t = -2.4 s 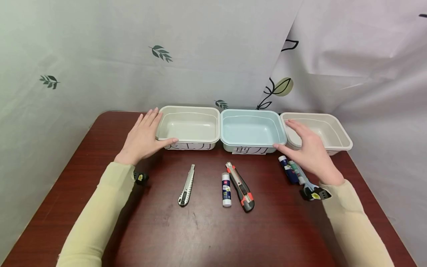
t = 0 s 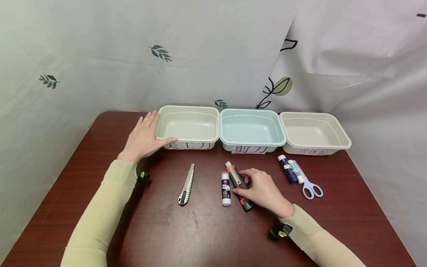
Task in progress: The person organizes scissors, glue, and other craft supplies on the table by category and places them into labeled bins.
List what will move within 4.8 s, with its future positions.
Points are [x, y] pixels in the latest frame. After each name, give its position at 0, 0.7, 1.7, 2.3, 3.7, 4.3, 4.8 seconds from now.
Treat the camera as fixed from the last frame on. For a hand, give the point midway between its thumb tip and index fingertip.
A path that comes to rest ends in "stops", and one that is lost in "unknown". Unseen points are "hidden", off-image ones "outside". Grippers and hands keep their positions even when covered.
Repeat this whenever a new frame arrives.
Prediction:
red and black utility knife: [240, 186] [239, 186] [240, 184] [240, 183] [242, 179] [239, 151] [221, 120]
right hand: [234, 184] [234, 184] [236, 182] [236, 182] [238, 176] [234, 148] [217, 117]

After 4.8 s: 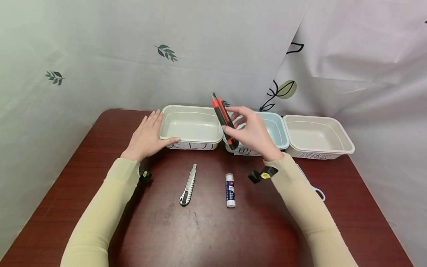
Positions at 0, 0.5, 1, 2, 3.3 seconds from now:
red and black utility knife: [225, 122] [204, 101] [195, 117] [195, 131] [195, 131]
right hand: [221, 118] [199, 98] [190, 114] [191, 115] [198, 108]

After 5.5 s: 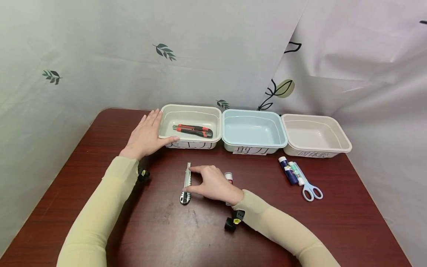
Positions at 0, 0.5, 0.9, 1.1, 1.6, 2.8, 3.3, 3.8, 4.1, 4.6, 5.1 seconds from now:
slim silver utility knife: [187, 183] [182, 182] [184, 181] [185, 181] [186, 181] [190, 175] [195, 170] [199, 162] [203, 154] [204, 141] [199, 124]
right hand: [181, 180] [174, 184] [181, 184] [183, 185] [184, 185] [190, 180] [194, 174] [199, 166] [202, 159] [205, 146] [200, 129]

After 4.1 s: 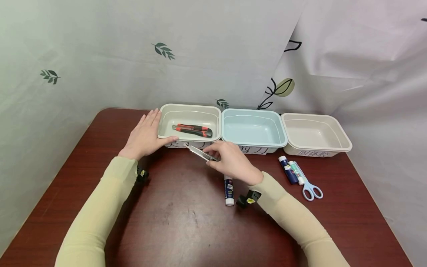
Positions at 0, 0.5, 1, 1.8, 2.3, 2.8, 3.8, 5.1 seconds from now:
slim silver utility knife: [202, 154] [204, 141] [199, 124] [192, 112] [192, 116] [197, 124] stops
right hand: [201, 159] [204, 146] [199, 128] [192, 114] [193, 117] [192, 113] [210, 101] [259, 112]

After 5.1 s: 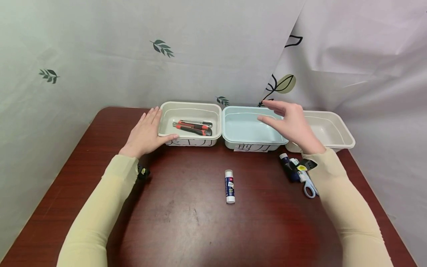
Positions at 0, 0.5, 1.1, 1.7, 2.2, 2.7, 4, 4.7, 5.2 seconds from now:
right hand: [259, 109] [275, 119] [288, 130] [304, 141] [313, 152] [309, 173] [311, 188] stops

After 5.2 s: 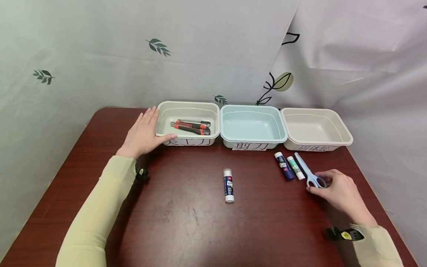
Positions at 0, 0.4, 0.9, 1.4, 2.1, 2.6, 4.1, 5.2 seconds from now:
light blue scissors: [309, 174] [310, 167] [300, 152] [287, 137] [270, 121] [258, 114] [250, 130] [250, 130]
right hand: [311, 184] [313, 178] [303, 163] [288, 147] [273, 129] [262, 122] [253, 123] [249, 131]

